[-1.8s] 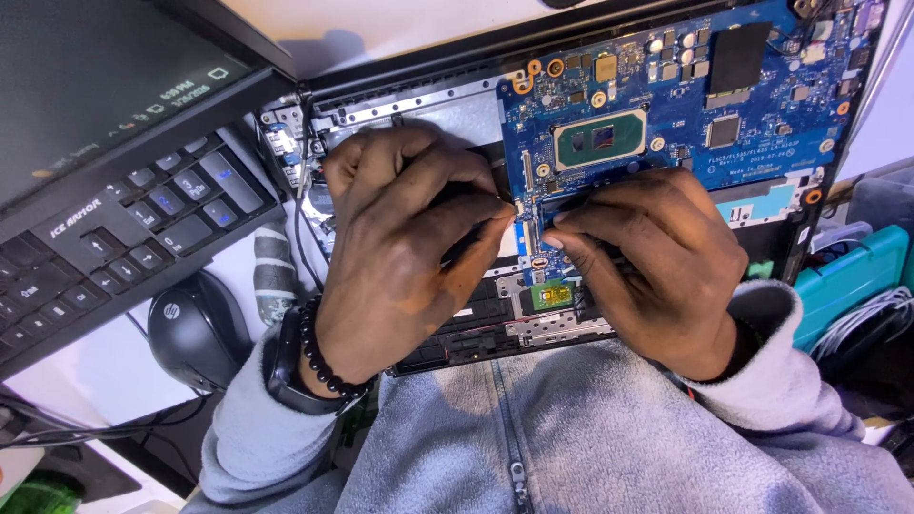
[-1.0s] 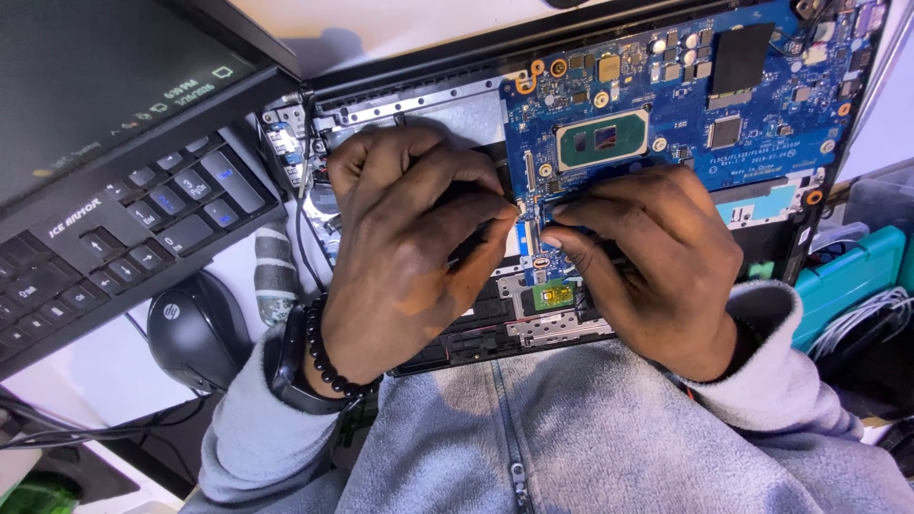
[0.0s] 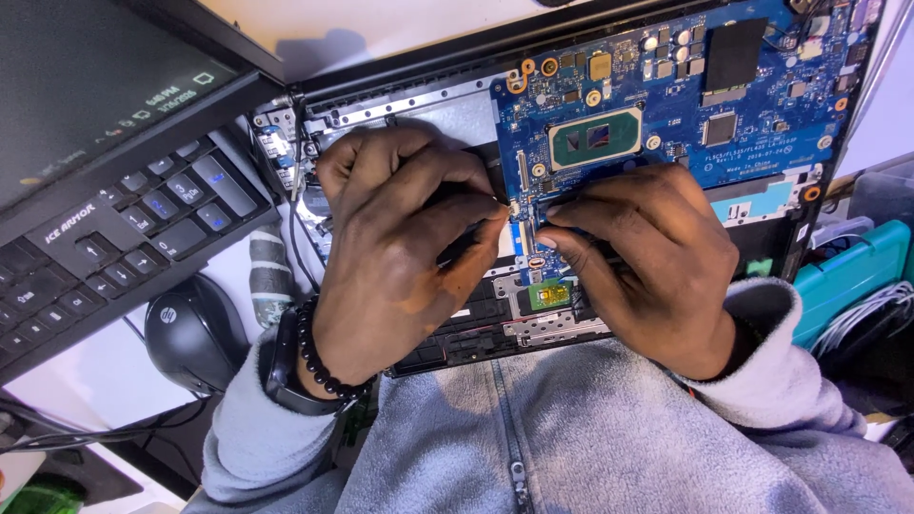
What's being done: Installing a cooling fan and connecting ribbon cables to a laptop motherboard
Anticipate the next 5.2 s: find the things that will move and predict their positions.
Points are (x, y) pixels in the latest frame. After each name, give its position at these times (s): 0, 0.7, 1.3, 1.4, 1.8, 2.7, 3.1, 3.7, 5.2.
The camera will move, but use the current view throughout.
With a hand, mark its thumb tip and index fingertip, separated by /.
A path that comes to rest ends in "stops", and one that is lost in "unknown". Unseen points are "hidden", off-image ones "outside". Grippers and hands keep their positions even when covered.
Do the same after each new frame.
left hand: (516, 209)/(499, 207) (518, 208)/(503, 211) (515, 211)/(504, 203) (520, 215)/(501, 201) (515, 207)/(502, 204) (518, 213)/(506, 211) (520, 215)/(512, 211) (517, 215)/(496, 204) (500, 242)/(515, 215)
right hand: (543, 233)/(557, 215) (542, 235)/(553, 218) (546, 234)/(548, 216) (546, 234)/(548, 216) (545, 236)/(550, 216) (543, 237)/(549, 217) (545, 234)/(547, 216) (571, 243)/(527, 219) (555, 253)/(541, 218)

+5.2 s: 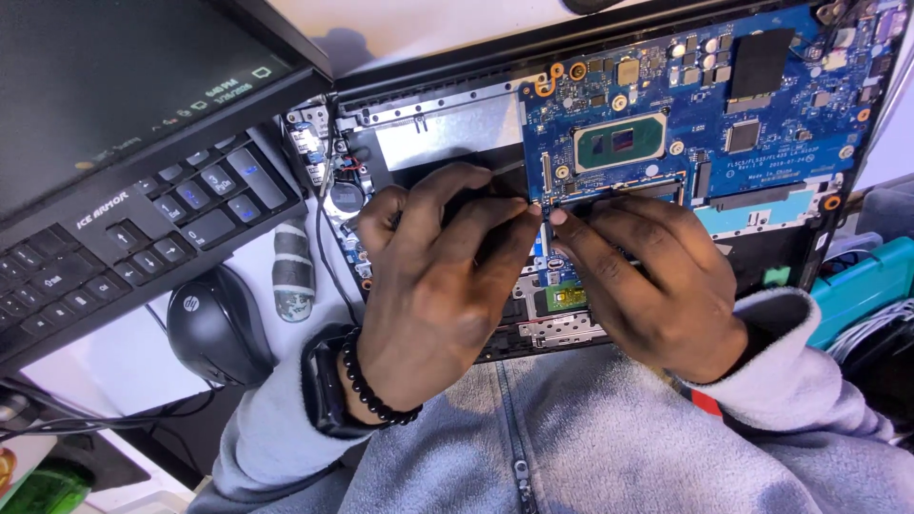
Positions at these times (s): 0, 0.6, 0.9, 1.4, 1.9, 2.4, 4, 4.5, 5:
left hand: (520, 238)/(535, 213) (538, 236)/(534, 219) (546, 228)/(542, 218) (522, 228)/(535, 202) (527, 228)/(539, 202) (525, 231)/(536, 204) (522, 232)/(530, 209) (507, 225)/(514, 216) (496, 230)/(503, 220)
right hand: (572, 252)/(560, 217) (571, 254)/(561, 221) (567, 252)/(562, 224) (568, 254)/(563, 225) (570, 254)/(564, 225) (573, 253)/(564, 225) (665, 393)/(682, 363) unknown

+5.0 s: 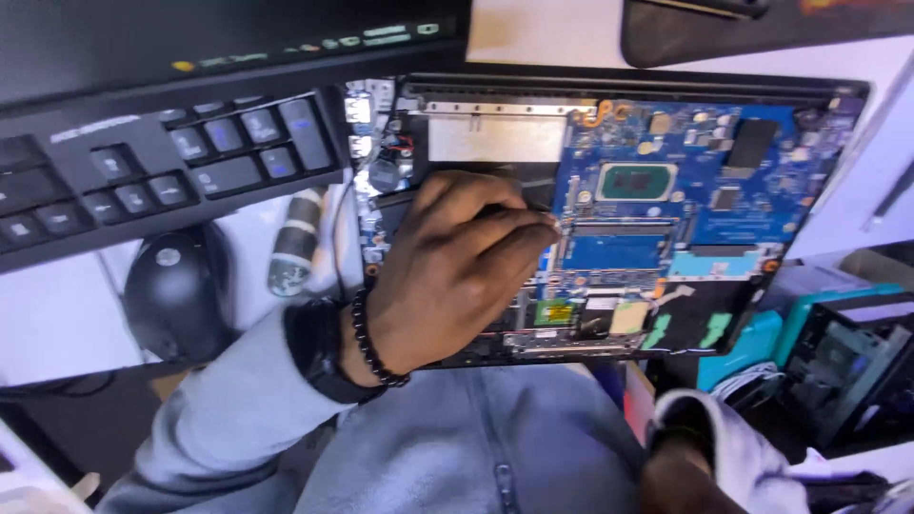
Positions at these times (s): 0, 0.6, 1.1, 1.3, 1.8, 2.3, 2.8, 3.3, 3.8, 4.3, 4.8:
left hand: (545, 238)/(553, 230) (574, 236)/(580, 234) (569, 236)/(576, 236) (568, 239)/(574, 234) (563, 239)/(570, 240) (569, 234)/(576, 227) (574, 230)/(577, 219) (571, 227)/(571, 224) (577, 226)/(578, 218) (569, 236)/(577, 228) (561, 238)/(571, 231)

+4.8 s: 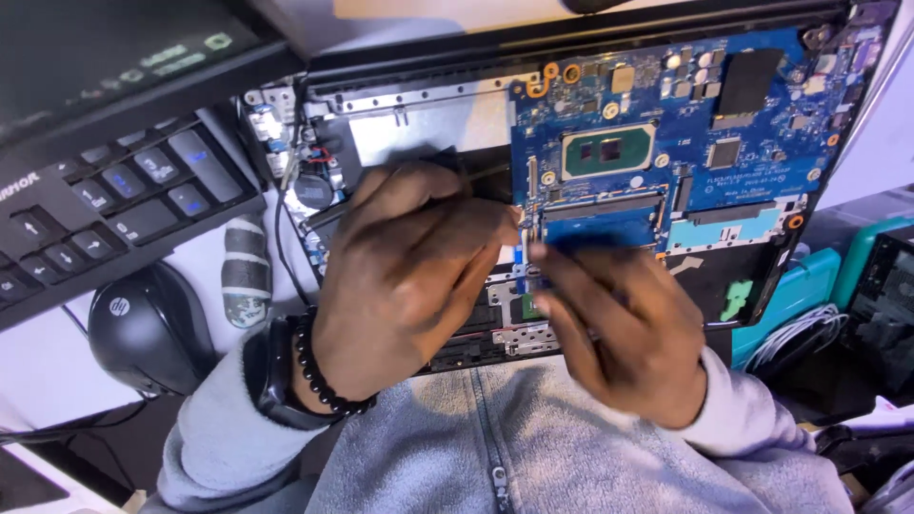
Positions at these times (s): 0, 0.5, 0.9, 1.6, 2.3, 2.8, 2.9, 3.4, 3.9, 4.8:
left hand: (497, 234)/(506, 225) (453, 229)/(492, 229) (452, 220)/(480, 226) (485, 230)/(499, 222) (503, 241)/(512, 244) (498, 230)/(499, 233) (498, 233)/(499, 236) (501, 232)/(502, 234) (504, 234)/(500, 234) (495, 233)/(509, 222)
right hand: (545, 302)/(540, 255) (557, 265)/(533, 226) (546, 272)/(526, 223) (543, 255)/(541, 228) (541, 264)/(552, 217) (563, 264)/(572, 227) (569, 261)/(579, 225) (566, 262)/(579, 224) (565, 261)/(574, 224) (549, 268)/(560, 230)

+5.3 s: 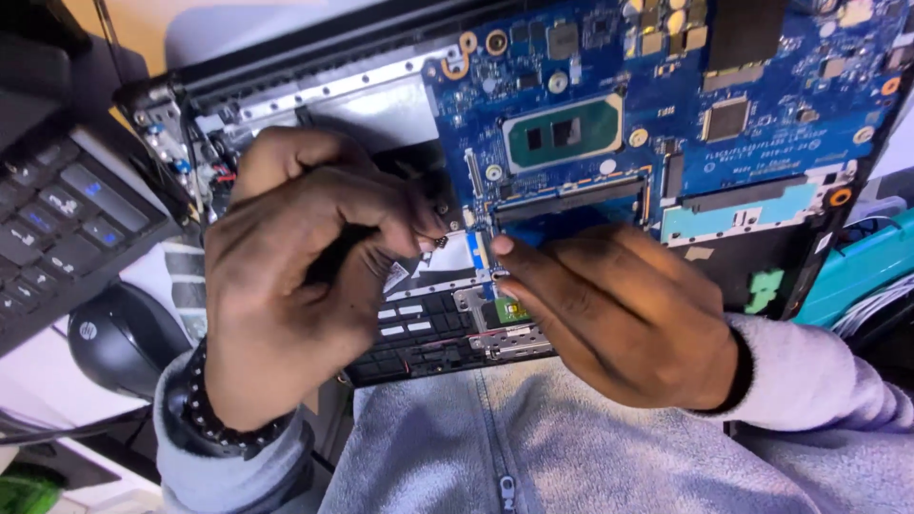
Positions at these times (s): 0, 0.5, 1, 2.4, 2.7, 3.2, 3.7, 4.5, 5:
thin black ribbon cable: (426, 246) (418, 260) (436, 252) (442, 226) (447, 224) (459, 226) (462, 230) (465, 237) (381, 337)
left hand: (402, 206)/(406, 245) (401, 207)/(410, 237) (402, 231)/(425, 249) (428, 243)/(433, 234) (417, 239)/(431, 220) (445, 246)/(434, 243) (437, 252)/(449, 218) (475, 233)/(444, 217) (414, 365)/(347, 264)
right hand: (506, 282)/(510, 248) (508, 282)/(508, 248) (506, 281)/(508, 249) (524, 276)/(524, 243) (509, 277)/(519, 233) (492, 303)/(496, 233) (495, 300)/(500, 237) (493, 324)/(490, 224) (495, 343)/(494, 273)

